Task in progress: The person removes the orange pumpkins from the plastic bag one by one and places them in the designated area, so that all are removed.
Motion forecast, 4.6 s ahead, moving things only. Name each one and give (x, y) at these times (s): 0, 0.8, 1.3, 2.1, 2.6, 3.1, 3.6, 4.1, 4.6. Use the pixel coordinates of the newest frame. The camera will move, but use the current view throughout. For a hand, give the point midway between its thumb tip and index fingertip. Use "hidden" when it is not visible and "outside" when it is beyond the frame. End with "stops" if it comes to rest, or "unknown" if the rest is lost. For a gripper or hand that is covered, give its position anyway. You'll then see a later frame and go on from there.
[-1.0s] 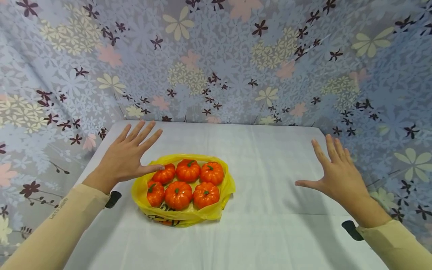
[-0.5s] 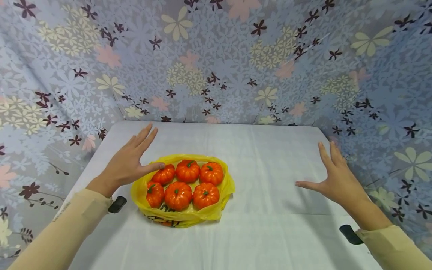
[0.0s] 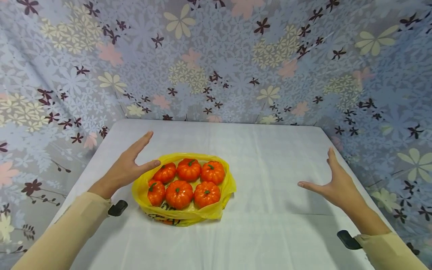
left hand: (163, 147) (164, 159) (163, 170) (160, 169) (159, 168) unknown
right hand: (319, 165) (304, 171) (296, 174) (269, 172) (248, 174) (232, 177) (219, 186) (213, 187) (210, 190)

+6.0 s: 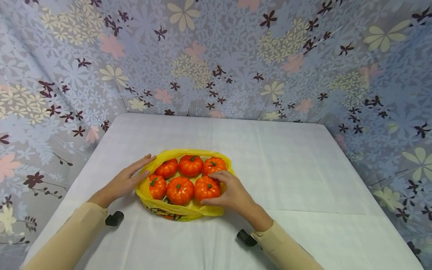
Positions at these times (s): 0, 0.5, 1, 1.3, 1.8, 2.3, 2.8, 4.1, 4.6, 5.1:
small orange pumpkin: (207, 190) (213, 180) (225, 174) (237, 171) (256, 168) (271, 169) (285, 168) (309, 169) stops
right hand: (210, 190) (216, 180) (228, 174) (240, 171) (259, 168) (274, 166) (289, 165) (313, 165) (313, 165) (317, 164)

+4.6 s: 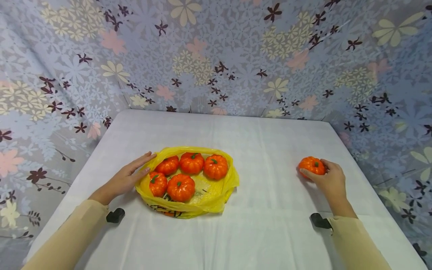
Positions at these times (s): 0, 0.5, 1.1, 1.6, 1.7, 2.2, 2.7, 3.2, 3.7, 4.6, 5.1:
right hand: (317, 164) (321, 163) (319, 154) (312, 151) (309, 150) (292, 149) (278, 154) (262, 158) (248, 161) (236, 162) (229, 164)

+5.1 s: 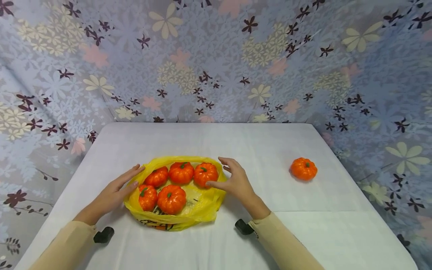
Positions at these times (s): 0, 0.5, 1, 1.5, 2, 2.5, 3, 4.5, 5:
small orange pumpkin: (206, 175) (206, 175) (206, 175) (205, 176) (205, 176) (205, 174) (213, 165) (271, 168) (273, 170)
right hand: (218, 170) (213, 172) (211, 173) (208, 174) (209, 174) (208, 172) (217, 164) (275, 165) (278, 167)

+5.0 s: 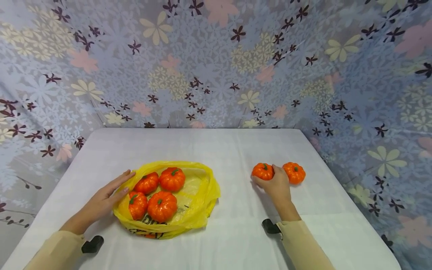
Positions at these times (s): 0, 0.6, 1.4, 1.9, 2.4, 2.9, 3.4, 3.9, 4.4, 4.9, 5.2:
small orange pumpkin: (162, 206) (162, 206) (162, 206) (162, 206) (162, 206) (162, 206) (162, 206) (161, 208) (162, 206) (165, 194) (176, 183)
right hand: (268, 171) (270, 170) (250, 161) (220, 168) (196, 178) (177, 192) (169, 199) (165, 206) (165, 204) (170, 192) (181, 182)

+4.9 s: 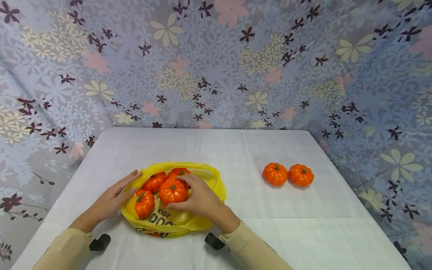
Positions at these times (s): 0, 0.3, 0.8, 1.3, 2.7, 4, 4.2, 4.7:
small orange pumpkin: (173, 193) (184, 182) (213, 168) (239, 166) (249, 172) stops
right hand: (178, 191) (189, 181) (217, 167) (243, 163) (253, 171) (223, 167) (216, 168) (201, 173)

